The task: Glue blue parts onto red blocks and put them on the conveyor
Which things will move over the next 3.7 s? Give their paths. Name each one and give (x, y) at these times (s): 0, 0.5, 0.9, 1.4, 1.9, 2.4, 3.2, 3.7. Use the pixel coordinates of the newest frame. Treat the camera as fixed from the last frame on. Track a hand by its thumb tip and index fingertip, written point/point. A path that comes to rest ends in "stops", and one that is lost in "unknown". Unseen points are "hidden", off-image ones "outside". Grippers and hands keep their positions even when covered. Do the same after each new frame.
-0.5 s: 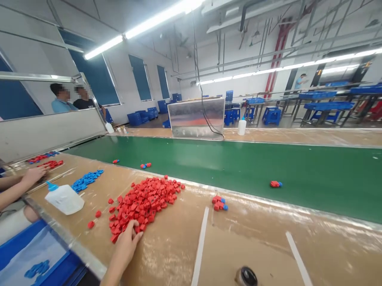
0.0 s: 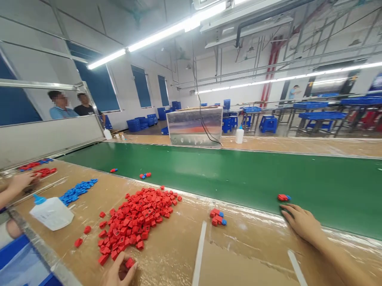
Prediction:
red block: (130, 263) outside outside outside outside outside outside outside
red piece with blue tip: (284, 198) (292, 197) (309, 209) outside outside outside outside outside
left hand: (141, 259)/(135, 265) outside/(190, 285) outside outside outside outside outside outside
right hand: (287, 208)/(281, 207) (287, 200)/(289, 194) (300, 207)/(306, 205) outside outside outside outside outside

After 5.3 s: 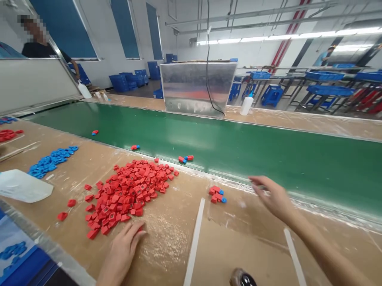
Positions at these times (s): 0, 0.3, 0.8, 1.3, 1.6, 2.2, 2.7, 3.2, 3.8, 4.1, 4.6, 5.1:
red block: hidden (138, 238) (160, 251) outside outside outside outside outside outside outside hidden hidden
red piece with blue tip: (189, 158) (192, 159) (294, 228) (318, 283) outside outside outside outside outside outside hidden hidden
left hand: (143, 231)/(145, 225) (141, 240)/(141, 234) (166, 253)/(166, 247) outside outside outside outside outside outside outside (144, 227)/(144, 220) (146, 213)/(143, 214)

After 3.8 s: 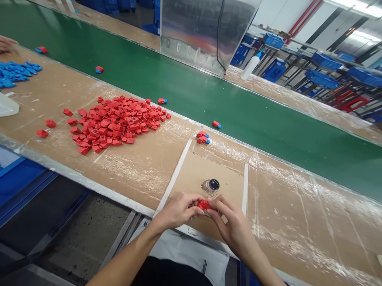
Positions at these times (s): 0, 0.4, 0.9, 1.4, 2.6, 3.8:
red piece with blue tip: (207, 205) (214, 210) hidden hidden hidden hidden
red block: hidden hidden hidden (127, 142) (191, 184) (203, 198)
red piece with blue tip: (216, 125) (216, 125) (216, 125) (216, 125) (248, 190) (229, 192)
left hand: (203, 211)/(205, 213) (206, 216)/(210, 207) (130, 147)/(129, 144) (131, 141)/(128, 142) (195, 190)/(193, 184) (207, 206)/(205, 200)

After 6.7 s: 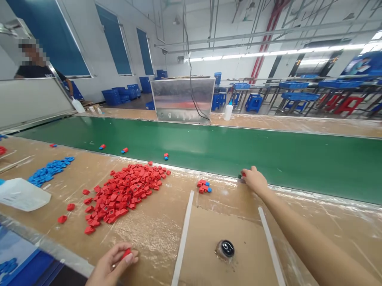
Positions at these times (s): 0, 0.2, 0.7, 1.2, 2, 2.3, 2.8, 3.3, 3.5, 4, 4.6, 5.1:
red block: hidden (166, 252) (218, 273) (220, 283) outside outside outside outside outside outside hidden hidden
red piece with blue tip: (243, 174) (266, 185) (260, 248) (237, 251) (243, 252) (248, 270) outside outside outside outside hidden hidden
right hand: (244, 177)/(242, 175) (259, 183)/(262, 186) (263, 255)/(254, 244) (241, 257)/(238, 255) (243, 257)/(240, 253) (249, 268)/(243, 255) outside/(235, 284) outside outside outside unknown

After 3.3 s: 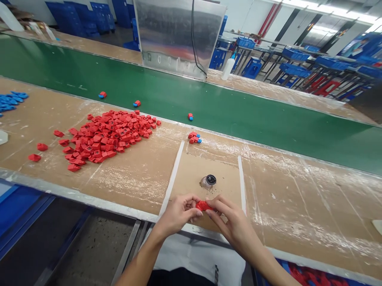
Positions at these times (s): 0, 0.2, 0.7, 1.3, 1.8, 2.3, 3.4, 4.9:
red block: hidden hidden hidden hidden hidden (117, 162) (141, 174) (203, 196)
red piece with blue tip: (190, 117) (190, 117) (190, 117) (190, 117) (190, 117) (190, 117) (234, 177) (221, 177)
left hand: (203, 212)/(205, 208) (202, 214)/(206, 213) (204, 211)/(206, 208) (188, 204)/(187, 186) (116, 154)/(109, 154) (122, 159)/(121, 161) (148, 175)/(144, 169) (207, 201)/(206, 196)
right hand: (210, 209)/(205, 209) (209, 212)/(206, 218) (212, 208)/(205, 208) unknown

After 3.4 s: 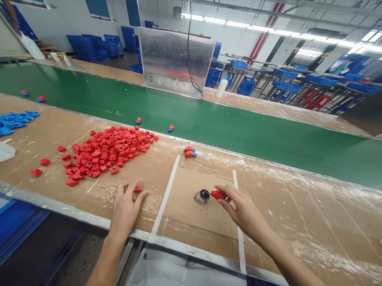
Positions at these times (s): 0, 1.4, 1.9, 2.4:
red block: (137, 189) (197, 212) (199, 215) (198, 220)
red piece with blue tip: (218, 195) (210, 196) (204, 211) (200, 217)
left hand: (144, 189)/(140, 183) (200, 218)/(200, 213) (201, 222)/(206, 215) (198, 225)/(207, 223)
right hand: (221, 198)/(214, 191) (215, 198)/(208, 194) (211, 214)/(206, 208) (208, 222)/(201, 224)

